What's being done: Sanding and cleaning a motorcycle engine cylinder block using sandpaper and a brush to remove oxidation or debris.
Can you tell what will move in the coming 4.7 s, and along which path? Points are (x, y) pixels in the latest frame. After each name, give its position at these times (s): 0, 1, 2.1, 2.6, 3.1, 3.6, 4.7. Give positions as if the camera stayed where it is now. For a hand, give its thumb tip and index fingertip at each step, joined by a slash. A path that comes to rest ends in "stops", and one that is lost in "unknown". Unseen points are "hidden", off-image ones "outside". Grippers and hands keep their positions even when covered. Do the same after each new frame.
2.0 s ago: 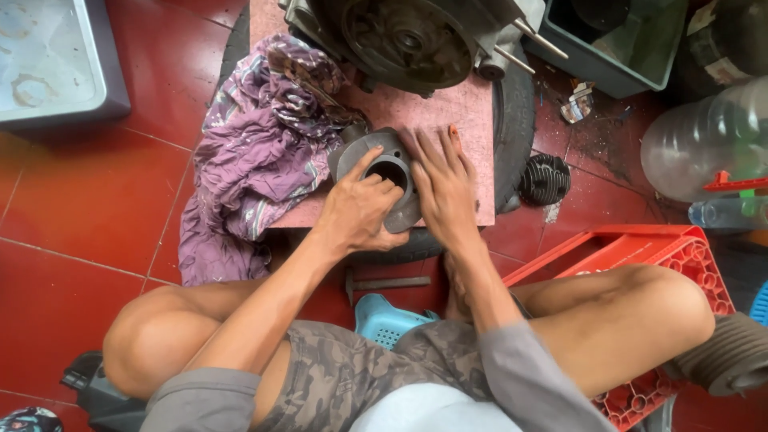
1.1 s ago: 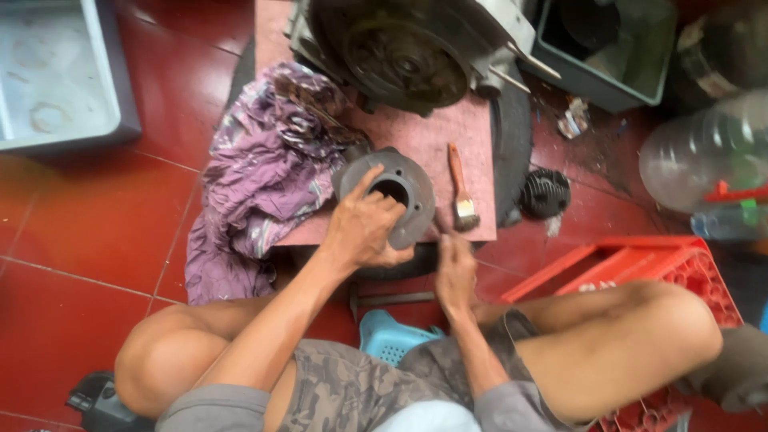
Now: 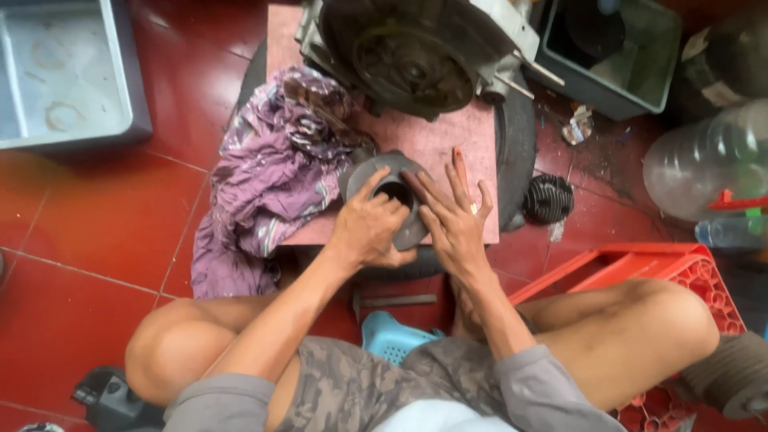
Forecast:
folded brown sandpaper: (415, 187) (416, 173) (420, 190) (424, 192) (421, 160) (423, 170) (423, 183)
right hand: (419, 205)/(412, 182) (418, 188)/(412, 167) (426, 215)/(425, 197) (425, 211)/(427, 194) (424, 178)/(420, 163) (421, 191)/(418, 169) (425, 204)/(425, 184)

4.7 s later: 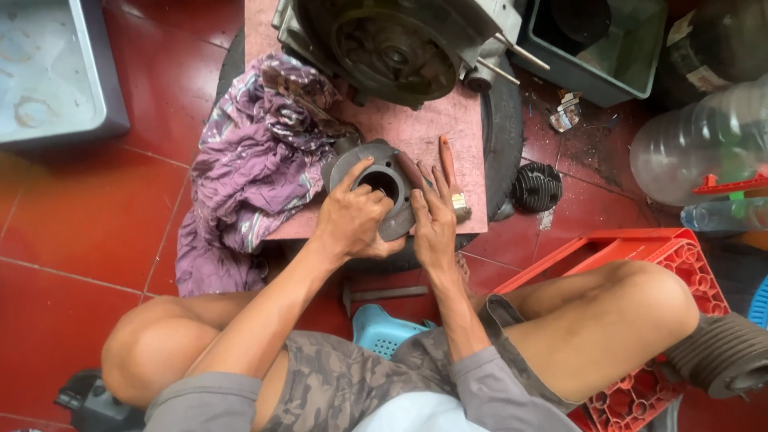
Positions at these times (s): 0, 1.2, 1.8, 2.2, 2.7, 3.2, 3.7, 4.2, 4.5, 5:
folded brown sandpaper: (410, 172) (391, 148) (400, 174) (402, 167) (394, 144) (405, 169) (409, 187) (426, 174) (400, 176) (414, 169)
right hand: (413, 193)/(413, 173) (399, 167)/(395, 144) (406, 193)/(402, 174) (404, 188)/(404, 167) (402, 164)/(402, 149) (409, 188)/(408, 175) (415, 211)/(416, 195) (425, 200)/(418, 195) (405, 205)/(405, 188) (413, 190)/(413, 177)

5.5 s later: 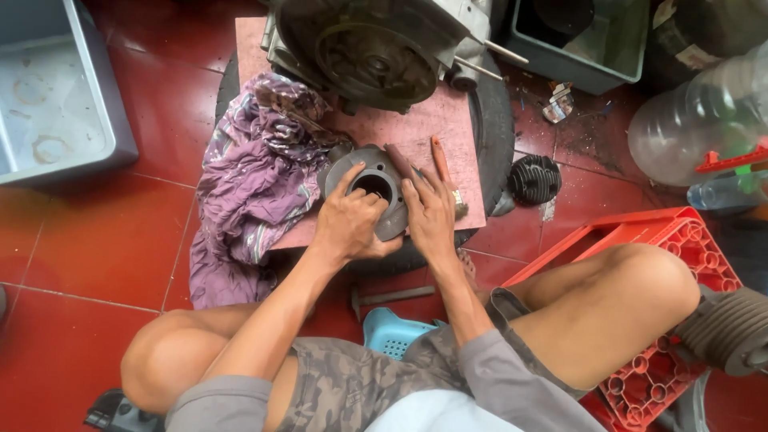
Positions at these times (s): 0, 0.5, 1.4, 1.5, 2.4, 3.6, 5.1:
folded brown sandpaper: (401, 164) (444, 177) (396, 149) (396, 149) (396, 149) (396, 149) (407, 150)
orange-handled paintbrush: (444, 172) (444, 172) (447, 148) (423, 149) (444, 129) (424, 233) (438, 167)
left hand: (406, 235)/(379, 208) (408, 235)/(380, 209) (374, 245)/(373, 210) (376, 246)/(374, 211) (377, 251)/(374, 218) (363, 244)/(374, 214) (394, 250)/(376, 218)
right hand: (406, 185)/(408, 171) (443, 197)/(433, 189) (429, 175)/(445, 159) (408, 188)/(431, 155) (405, 142)/(419, 131) (397, 221)/(397, 223) (401, 163)/(406, 152)

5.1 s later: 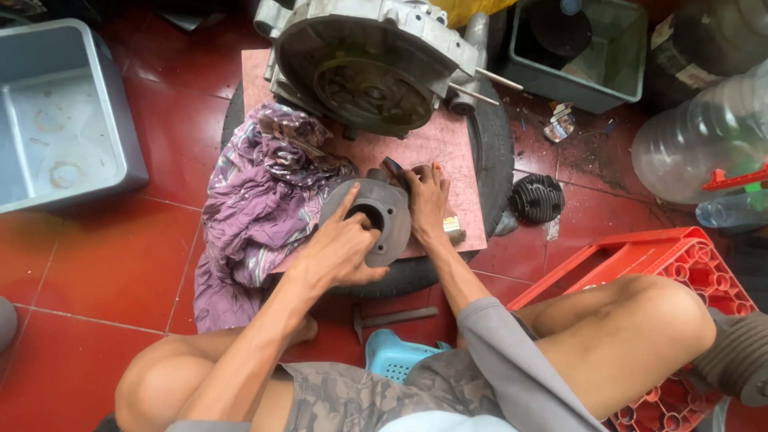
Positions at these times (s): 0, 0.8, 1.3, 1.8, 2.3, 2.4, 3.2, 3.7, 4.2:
folded brown sandpaper: (398, 173) (394, 217) (397, 241) (401, 226) (404, 212) (404, 217) (413, 215) (410, 208) (401, 212)
left hand: (384, 272)/(367, 241) (387, 252)/(360, 242) (388, 252)/(361, 238) (393, 255)/(365, 238) stops
right hand: (393, 186)/(398, 175) (388, 225)/(383, 209) (389, 248)/(384, 239) (397, 226)/(389, 223) (403, 221)/(392, 217) (401, 234)/(391, 220) (404, 221)/(410, 213) (403, 213)/(410, 213) (396, 212)/(415, 220)

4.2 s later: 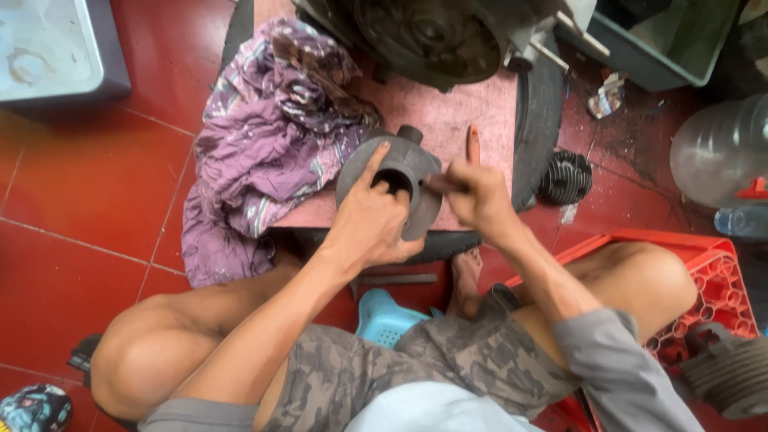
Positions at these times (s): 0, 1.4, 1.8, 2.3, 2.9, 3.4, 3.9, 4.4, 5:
folded brown sandpaper: (443, 184) (464, 143) (439, 202) (443, 190) (435, 209) (439, 200) (439, 202) (434, 222) (445, 181)
right hand: (434, 181)/(454, 195) (450, 141)/(459, 141) (425, 203)/(435, 194) (440, 192)/(450, 193) (425, 210)/(435, 208) (437, 202)/(440, 203) (432, 205)/(438, 203) (430, 231)/(430, 229) (434, 175)/(439, 179)

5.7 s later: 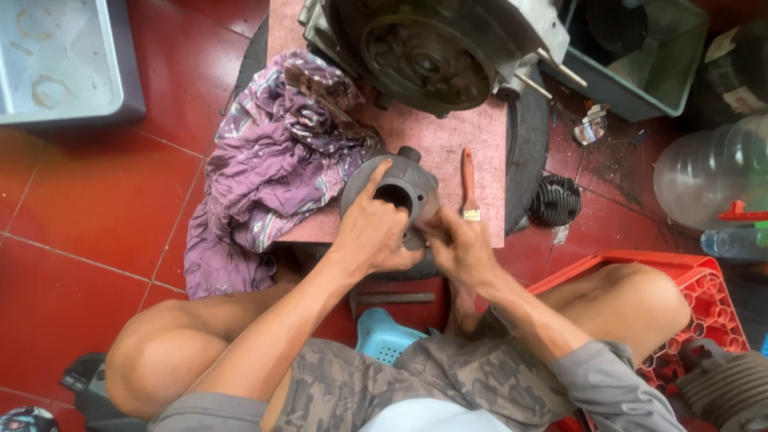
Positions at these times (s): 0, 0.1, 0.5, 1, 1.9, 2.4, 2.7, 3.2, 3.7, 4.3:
folded brown sandpaper: (428, 227) (445, 207) (431, 227) (440, 208) (431, 232) (435, 226) (433, 230) (431, 224) (446, 196) (441, 191)
right hand: (420, 230)/(425, 230) (433, 206)/(442, 207) (429, 224)/(430, 231) (435, 209)/(443, 213) (426, 235)/(431, 237) (429, 229)/(436, 232) (428, 234)/(433, 239) (425, 228)/(432, 232) (436, 193)/(442, 201) (428, 188)/(436, 193)

